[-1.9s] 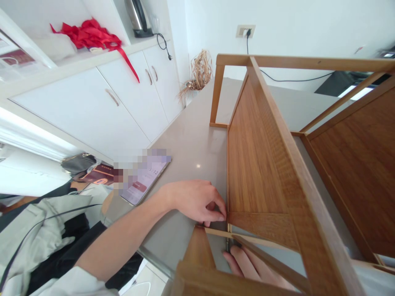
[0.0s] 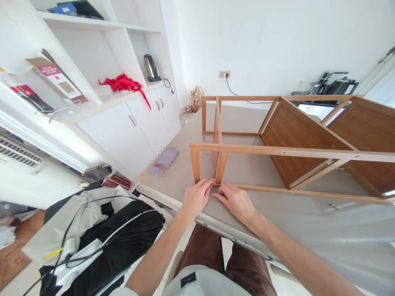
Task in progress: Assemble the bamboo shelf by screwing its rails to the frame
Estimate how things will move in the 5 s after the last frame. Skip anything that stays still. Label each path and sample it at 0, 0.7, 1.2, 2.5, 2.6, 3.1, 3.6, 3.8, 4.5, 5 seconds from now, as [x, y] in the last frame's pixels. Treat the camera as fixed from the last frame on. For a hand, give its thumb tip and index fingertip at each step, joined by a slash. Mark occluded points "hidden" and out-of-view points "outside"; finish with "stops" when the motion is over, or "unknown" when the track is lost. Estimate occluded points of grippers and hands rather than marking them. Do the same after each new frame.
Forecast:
small metal hex key: [215, 192] [213, 191] [212, 192] [220, 194] [221, 195] [222, 200] [215, 196] [214, 195] stops
left hand: [210, 186]/[215, 181] [209, 189]/[213, 185] [209, 193]/[213, 187] [214, 196]/[215, 193] [215, 196]/[216, 194] [219, 202]/[219, 200] [212, 198]/[212, 199] [211, 197]/[213, 198] [210, 196]/[211, 198] [209, 194]/[213, 195]
right hand: [215, 193]/[221, 195] [216, 193]/[220, 195] [216, 193]/[222, 198] [229, 193]/[229, 198] [228, 194]/[228, 199] [229, 199]/[227, 204] [219, 198]/[216, 194] [216, 197]/[214, 196] stops

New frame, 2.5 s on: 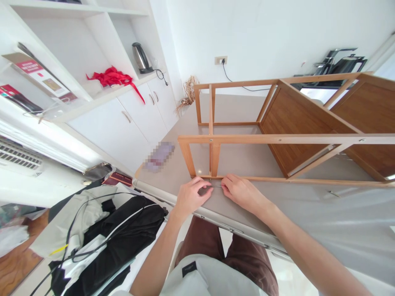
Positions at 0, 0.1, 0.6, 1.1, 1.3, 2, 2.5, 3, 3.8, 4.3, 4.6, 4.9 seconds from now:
small metal hex key: [217, 187] [217, 188] [219, 192] [211, 189] [210, 187] [210, 187] [209, 186] [210, 185] [208, 185] [207, 182] [210, 182] [210, 181]
left hand: [210, 188]/[212, 186] [211, 189]/[213, 186] [216, 194]/[215, 192] [208, 191]/[209, 191] [208, 189]/[209, 190] [206, 189]/[208, 190] [206, 187]/[210, 187] [206, 187]/[210, 188] [207, 185]/[206, 185] [205, 184]/[204, 181] [192, 182]/[184, 171] [188, 166]/[194, 157]
right hand: [226, 185]/[226, 190] [225, 186]/[225, 190] [225, 191]/[224, 195] [216, 190]/[213, 187] [213, 190]/[211, 189] [213, 189]/[209, 190] [213, 187]/[211, 191] [214, 187]/[212, 190] [213, 185]/[211, 186] [210, 186]/[205, 186] stops

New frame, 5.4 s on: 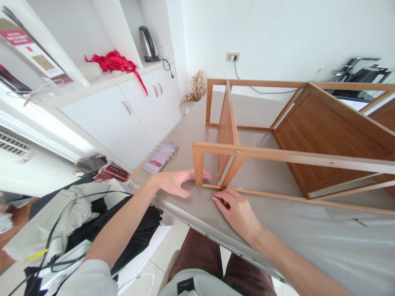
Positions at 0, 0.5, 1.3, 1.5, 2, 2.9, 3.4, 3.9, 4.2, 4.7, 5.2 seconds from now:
bamboo shelf frame: [310, 145] [310, 145] [318, 150] [317, 148] [322, 149] [322, 149] [325, 150] [321, 149] [319, 149] stops
left hand: [195, 196]/[212, 176] [202, 178]/[214, 108] [223, 155]/[229, 145] [224, 162]/[231, 145] [190, 185]/[183, 161] [207, 193]/[211, 183] [212, 191]/[216, 193] stops
right hand: [217, 198]/[214, 200] [216, 197]/[213, 199] [217, 198]/[213, 199] [216, 198]/[213, 199] [216, 198]/[213, 200] [217, 198]/[214, 200] [219, 199]/[213, 198] [218, 198]/[215, 200] [218, 198]/[216, 199] [221, 199]/[221, 200] [223, 200]/[224, 203]

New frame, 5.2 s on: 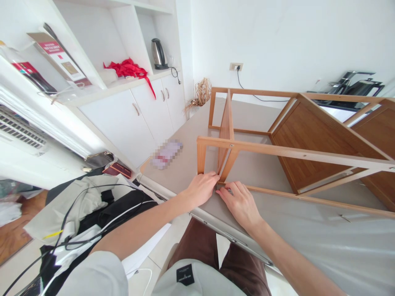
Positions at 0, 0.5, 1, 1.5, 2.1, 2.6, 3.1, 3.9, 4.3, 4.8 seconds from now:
left hand: [214, 183]/[216, 185] [213, 183]/[216, 184] [213, 182]/[216, 185] [213, 182]/[215, 185] [211, 191]/[216, 182] [218, 196]/[220, 191] [213, 193]/[216, 195] [211, 190]/[214, 192] stops

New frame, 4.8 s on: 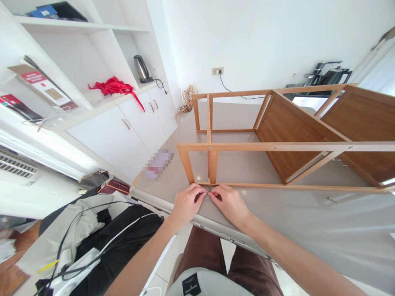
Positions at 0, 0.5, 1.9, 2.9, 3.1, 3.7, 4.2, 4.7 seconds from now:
left hand: [204, 193]/[207, 194] [203, 193]/[203, 182] [212, 194]/[212, 193] [207, 196]/[209, 197] [207, 197]/[210, 197] [207, 195]/[210, 196] [208, 193]/[210, 194] [206, 193]/[207, 194]
right hand: [212, 193]/[212, 197] [212, 192]/[204, 186] [219, 194]/[220, 197] [213, 197]/[212, 198] stops

